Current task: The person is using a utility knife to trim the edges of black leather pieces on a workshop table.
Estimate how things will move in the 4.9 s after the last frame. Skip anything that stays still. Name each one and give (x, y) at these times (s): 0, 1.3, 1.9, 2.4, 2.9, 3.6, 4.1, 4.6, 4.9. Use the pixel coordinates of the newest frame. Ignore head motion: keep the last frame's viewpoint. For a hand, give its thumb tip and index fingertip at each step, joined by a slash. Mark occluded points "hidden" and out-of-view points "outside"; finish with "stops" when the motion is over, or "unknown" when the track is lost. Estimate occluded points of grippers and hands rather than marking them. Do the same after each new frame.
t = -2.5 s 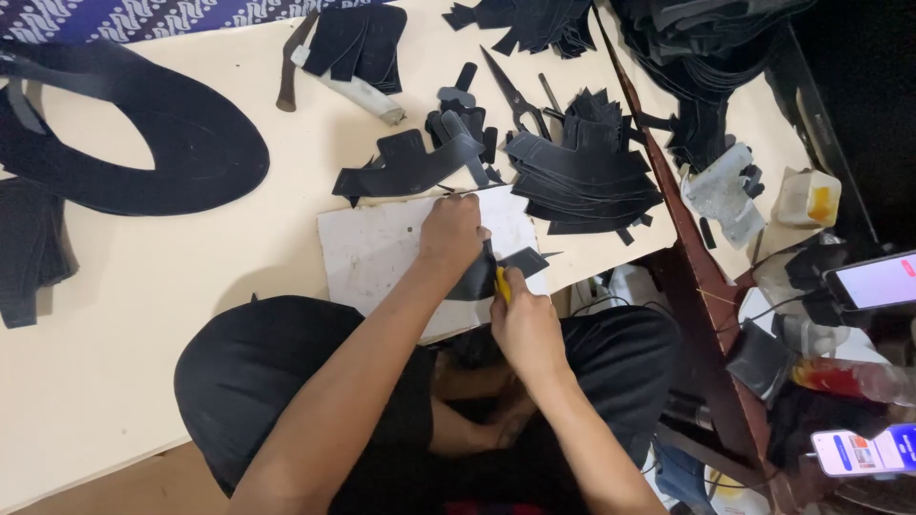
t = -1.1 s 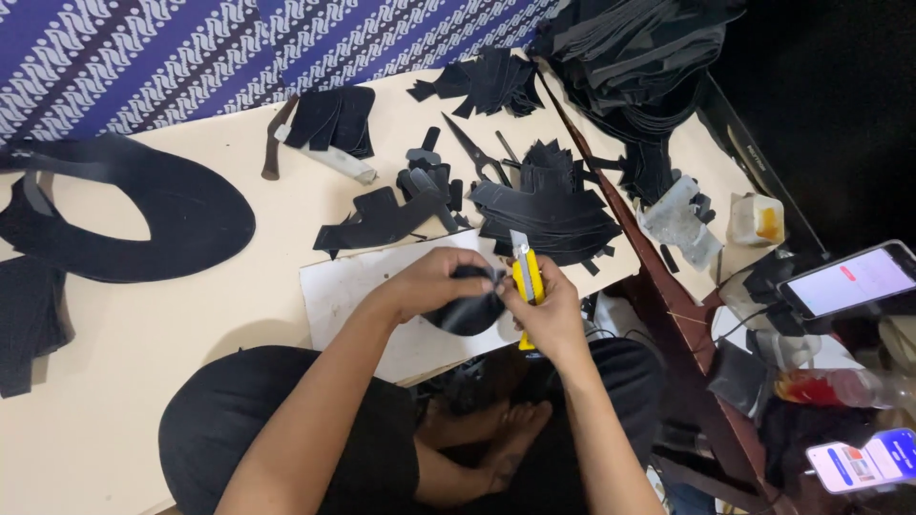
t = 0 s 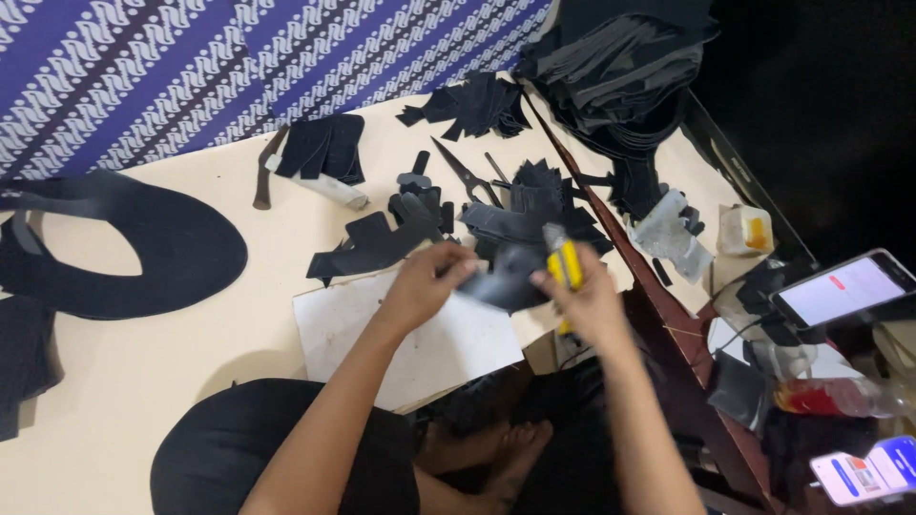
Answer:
yellow utility knife: (564, 267) (507, 362) (482, 338) (479, 336) (496, 343) (456, 334) stops
curved black leather piece with tab: (504, 283) (521, 226) stops
curved black leather piece with tab: (372, 248) (364, 214) (436, 327) (443, 328) (454, 328) (447, 329) stops
left hand: (478, 260)/(475, 260) (341, 223)/(343, 214) (427, 316)/(416, 301) (439, 300)/(436, 291) (436, 294)/(441, 293) (430, 279)/(429, 284) (432, 282)/(429, 284) (428, 283)/(426, 279) (429, 287)/(425, 276)
right hand: (536, 279)/(554, 255) (492, 364)/(499, 336) (475, 353)/(477, 315) (476, 355)/(481, 316) (493, 353)/(499, 320) (455, 344)/(452, 319) (454, 345)/(450, 316) (457, 351)/(454, 322) (456, 357)/(455, 325)

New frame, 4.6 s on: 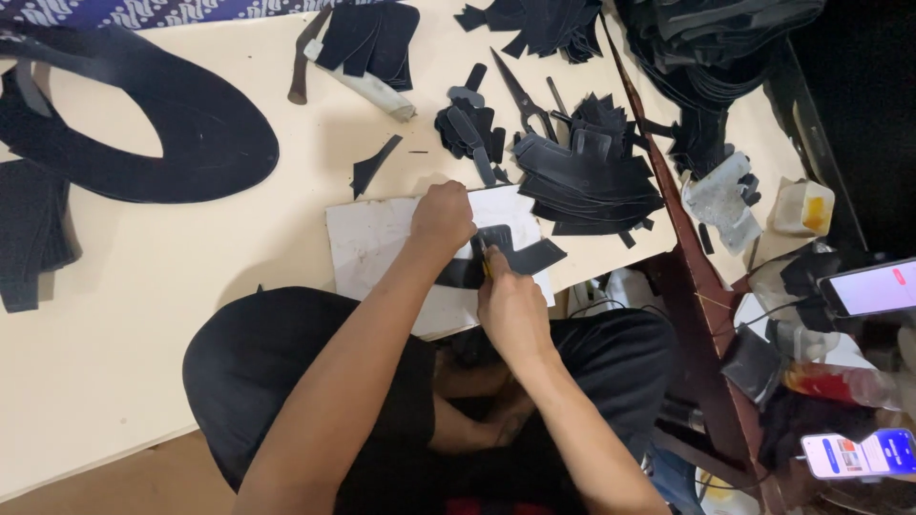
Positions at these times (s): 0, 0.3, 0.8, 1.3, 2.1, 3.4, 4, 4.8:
yellow utility knife: (487, 265) (487, 269) (487, 277) (497, 269) (493, 265) (505, 285) (519, 268) (513, 261)
left hand: (462, 212)/(460, 207) (463, 216)/(460, 203) (467, 218)/(462, 203) (470, 243)/(468, 213) (476, 233)/(470, 212) (479, 232)/(478, 223) (487, 236)/(488, 227) (499, 222)/(481, 210)
right hand: (492, 286)/(491, 256) (492, 292)/(493, 259) (495, 298)/(497, 266) (495, 283)/(496, 253) (493, 284)/(497, 254) (502, 300)/(505, 269) (519, 287)/(523, 252) (513, 282)/(518, 250)

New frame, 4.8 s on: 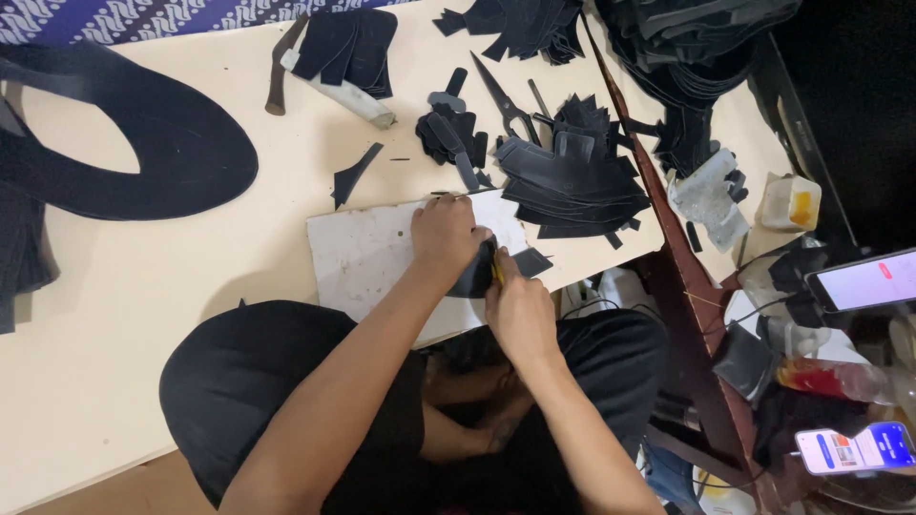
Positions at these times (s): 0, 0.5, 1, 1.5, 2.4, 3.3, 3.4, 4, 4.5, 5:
yellow utility knife: (498, 267) (496, 282) (509, 286) (512, 273) (503, 268) (498, 284) (501, 284) (546, 270) (568, 265) (563, 263)
curved black leather piece with tab: (477, 275) (478, 275) (477, 273) (475, 274) (476, 276) (478, 278) (479, 277) (488, 277) stops
left hand: (484, 228)/(466, 216) (482, 228)/(463, 215) (476, 242)/(470, 231) (473, 241)/(475, 235) (485, 229)/(471, 228) (483, 230)/(468, 221) (485, 230)/(470, 218) (510, 255)/(509, 248) (530, 257)/(524, 246) (522, 254)/(523, 249)
right hand: (498, 289)/(502, 256) (497, 301)/(503, 267) (506, 299)/(511, 269) (510, 287)/(512, 254) (500, 285)/(505, 252) (497, 305)/(505, 275) (494, 304)/(506, 275) (520, 260)/(526, 242) (532, 258)/(545, 238) (529, 254)/(539, 240)

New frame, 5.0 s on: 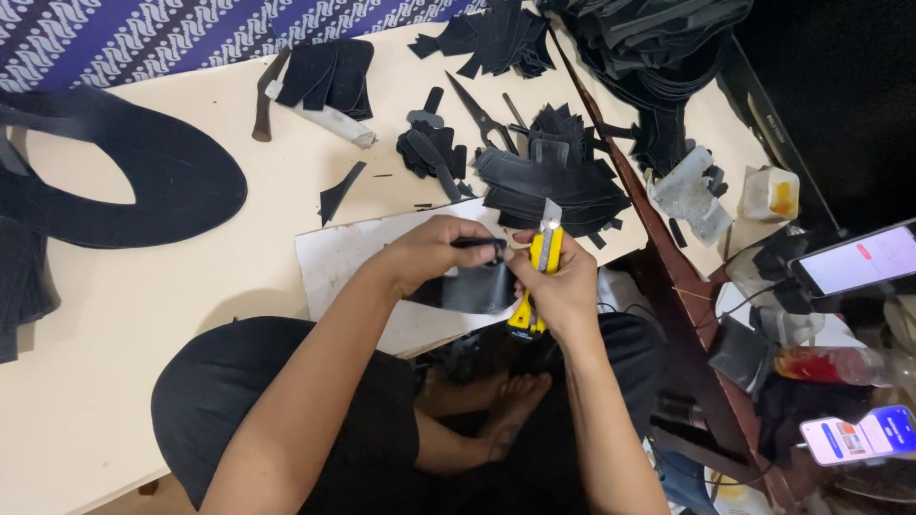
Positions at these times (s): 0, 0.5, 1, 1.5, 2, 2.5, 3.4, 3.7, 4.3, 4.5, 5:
yellow utility knife: (541, 263) (545, 262) (558, 263) (559, 271) (563, 257) (553, 254) (552, 256) (561, 265) (572, 208) (499, 264) (478, 266)
curved black leather piece with tab: (474, 283) (479, 285) (488, 271) (494, 278) (499, 276) (498, 275) (490, 273) (497, 277) (527, 173) (541, 173) (541, 173)
left hand: (499, 257)/(502, 252) (496, 250)/(501, 233) (483, 255)/(487, 245) (512, 249)/(517, 249) (510, 255)/(510, 248) (503, 253)/(504, 244) (503, 258)/(501, 257) (494, 254)/(485, 259) (391, 190)/(387, 183) (380, 184)/(379, 178) (357, 134)/(357, 138)
right hand: (507, 257)/(517, 242) (509, 263)/(515, 240) (528, 251)/(529, 249) (531, 259)/(533, 258) (511, 256)/(524, 223) (506, 248)/(510, 229) (508, 249)/(527, 250) (527, 269)/(532, 259) (542, 211)/(560, 188) (495, 277)/(497, 237) (467, 243)/(467, 254)

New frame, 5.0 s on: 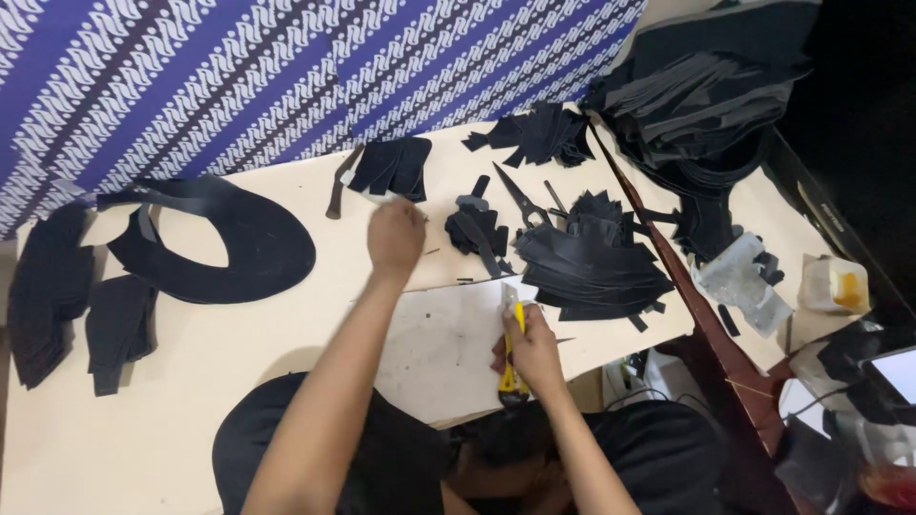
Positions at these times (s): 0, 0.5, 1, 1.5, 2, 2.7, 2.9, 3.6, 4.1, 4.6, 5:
yellow utility knife: (514, 338) (512, 343) (520, 317) (520, 317) (518, 327) (540, 328) (551, 327) (569, 323) (581, 312) (541, 339) (598, 320)
stack of tapered black leather pieces: (392, 167) (404, 152) (414, 157) (425, 157) (425, 161) (487, 323) (500, 328) (503, 316) (509, 303) (481, 300) (486, 316)
left hand: (413, 213)/(413, 216) (432, 165)/(380, 164) (423, 161)/(363, 145) (423, 168)/(378, 145) (436, 171)/(395, 155) (515, 328)/(489, 298) (486, 305)/(497, 303) (522, 320)/(487, 287) (514, 297)/(481, 273) (489, 270)/(461, 262) (487, 267)/(511, 317)
right hand: (504, 315)/(503, 325) (507, 311)/(506, 326) (508, 304)/(507, 318) (510, 309)/(505, 318) (510, 311)/(504, 314) (499, 324)/(515, 300) (508, 320)/(529, 311) (529, 299)/(540, 297) (553, 289)/(563, 285) (529, 309)/(534, 319) (570, 322)/(582, 324)

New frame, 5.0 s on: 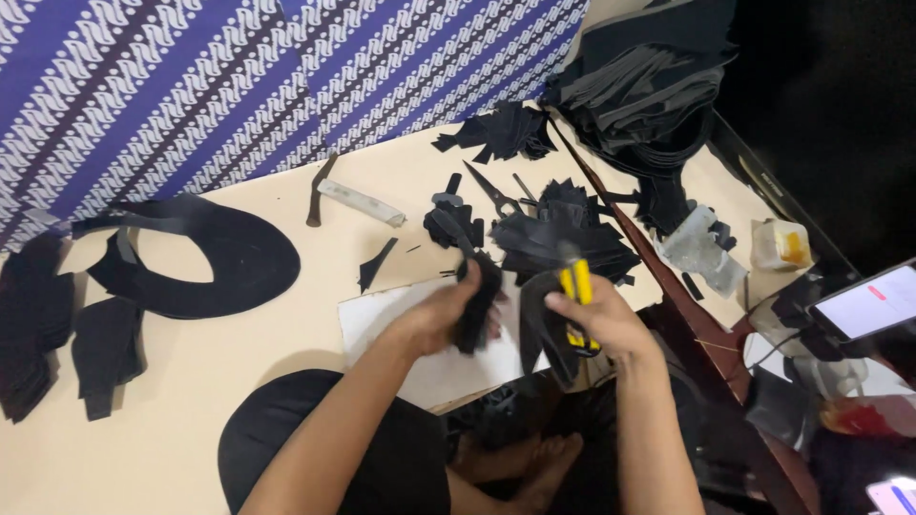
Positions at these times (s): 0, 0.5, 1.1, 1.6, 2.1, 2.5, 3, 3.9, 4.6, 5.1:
yellow utility knife: (577, 293) (547, 285) (516, 300) (521, 311) (529, 321) (543, 324) (563, 327) (510, 339) stops
stack of tapered black leather pieces: (475, 298) (466, 287) (484, 291) (408, 304) (390, 314) (391, 313) (391, 325) stops
single tapered black leather piece: hidden hidden hidden hidden hidden hidden (436, 306) (492, 322) stops
left hand: (471, 255)/(497, 301) (489, 271)/(495, 280) (500, 313)/(473, 268) (415, 288)/(376, 271) (388, 307)/(373, 282) (377, 298)/(365, 285) (433, 301)/(416, 279) (484, 334)/(480, 299) stops
right hand: (552, 298)/(563, 299) (518, 268)/(524, 252) (472, 309)/(492, 293) (503, 296)/(507, 293) (519, 312)/(516, 308) (541, 315)/(538, 309) (556, 324)/(566, 303) (507, 352)/(510, 318) (506, 353)/(504, 328) (505, 355)/(504, 329)

